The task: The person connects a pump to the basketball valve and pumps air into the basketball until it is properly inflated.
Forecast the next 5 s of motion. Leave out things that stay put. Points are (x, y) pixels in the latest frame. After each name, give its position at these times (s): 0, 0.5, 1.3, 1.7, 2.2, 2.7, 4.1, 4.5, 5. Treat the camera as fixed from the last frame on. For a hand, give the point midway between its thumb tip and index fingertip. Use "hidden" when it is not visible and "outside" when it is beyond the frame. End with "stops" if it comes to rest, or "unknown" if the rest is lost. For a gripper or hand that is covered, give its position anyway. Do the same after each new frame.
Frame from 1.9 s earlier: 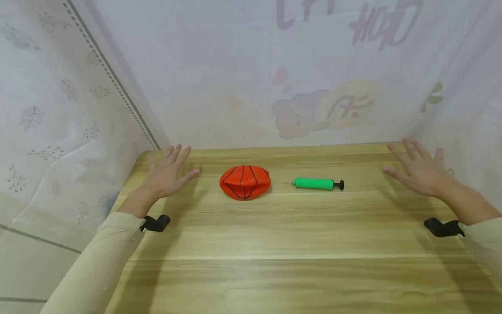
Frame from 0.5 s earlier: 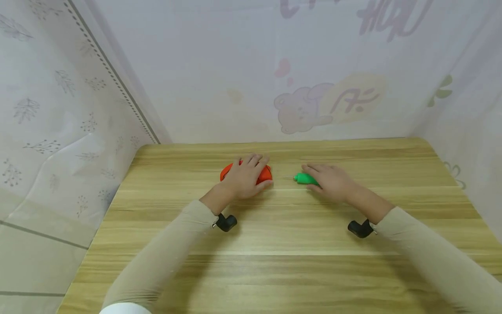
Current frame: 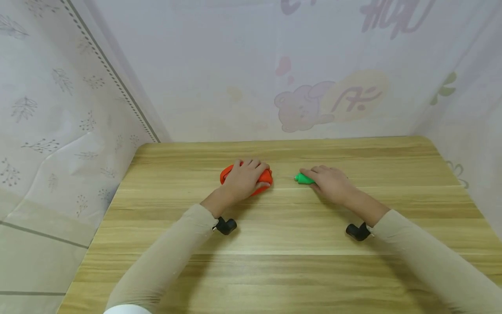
small orange basketball: (246, 178) (244, 180) (246, 184) (248, 188) (248, 189) (249, 193) stops
green hand pump with black plunger: (318, 179) (321, 181) (312, 191) (313, 192) (313, 192) (313, 196) (306, 197) stops
left hand: (263, 177) (259, 182) (259, 185) (262, 189) (262, 189) (262, 194) (266, 196) stops
right hand: (301, 178) (302, 179) (291, 190) (291, 191) (291, 192) (291, 198) (284, 201) stops

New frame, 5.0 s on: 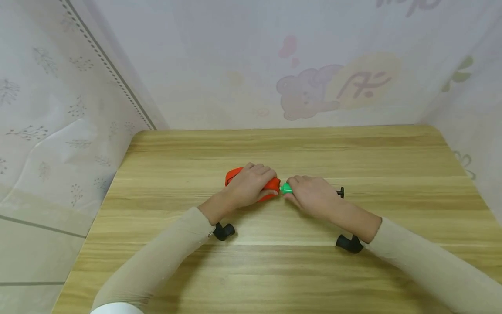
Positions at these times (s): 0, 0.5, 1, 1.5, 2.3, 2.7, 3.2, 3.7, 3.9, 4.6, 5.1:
small orange basketball: (252, 184) (252, 181) (240, 163) stops
green hand pump with black plunger: (307, 190) (308, 191) (289, 187) (288, 186) stops
left hand: (270, 188) (268, 188) (255, 172) (265, 172) (296, 193) (293, 198) (291, 197) stops
right hand: (282, 194) (287, 189) (299, 190) (302, 208) (301, 214) (303, 218) (330, 240) (335, 237) (324, 229) (302, 212) (322, 225)

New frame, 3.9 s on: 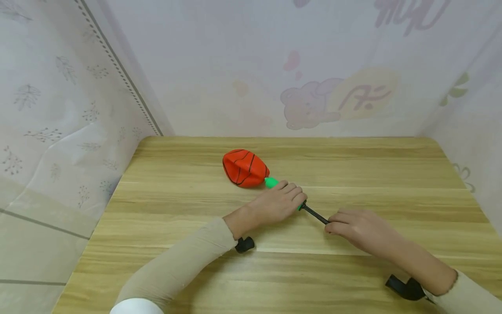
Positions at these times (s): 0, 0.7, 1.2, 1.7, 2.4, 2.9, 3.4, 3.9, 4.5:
right hand: (325, 234) (304, 217) (323, 231) (339, 240) (304, 216) (336, 239) (321, 227) (304, 218) (337, 237)

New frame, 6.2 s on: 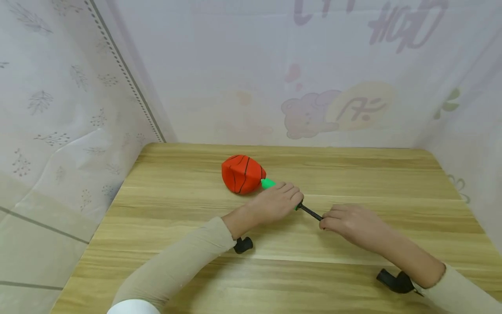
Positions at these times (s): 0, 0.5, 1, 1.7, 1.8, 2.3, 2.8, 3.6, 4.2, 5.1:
right hand: (317, 230) (303, 219) (331, 241) (302, 217) (298, 215) (324, 231) (324, 229) (312, 223) (326, 230) (308, 220)

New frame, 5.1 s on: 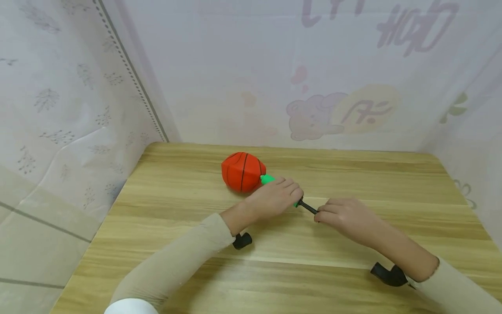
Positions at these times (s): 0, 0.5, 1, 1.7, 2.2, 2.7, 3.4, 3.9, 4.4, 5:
right hand: (312, 222) (336, 240) (306, 217) (334, 237) (312, 221) (308, 218) (327, 225) (302, 213) (333, 230) (311, 216)

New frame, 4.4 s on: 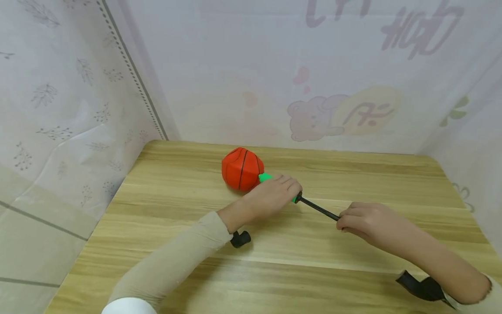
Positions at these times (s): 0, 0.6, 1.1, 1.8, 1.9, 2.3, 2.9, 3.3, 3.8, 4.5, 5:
right hand: (334, 232) (312, 218) (310, 217) (327, 227) (318, 223) (300, 212) (329, 228) (315, 218) (301, 208) (331, 224) (305, 209)

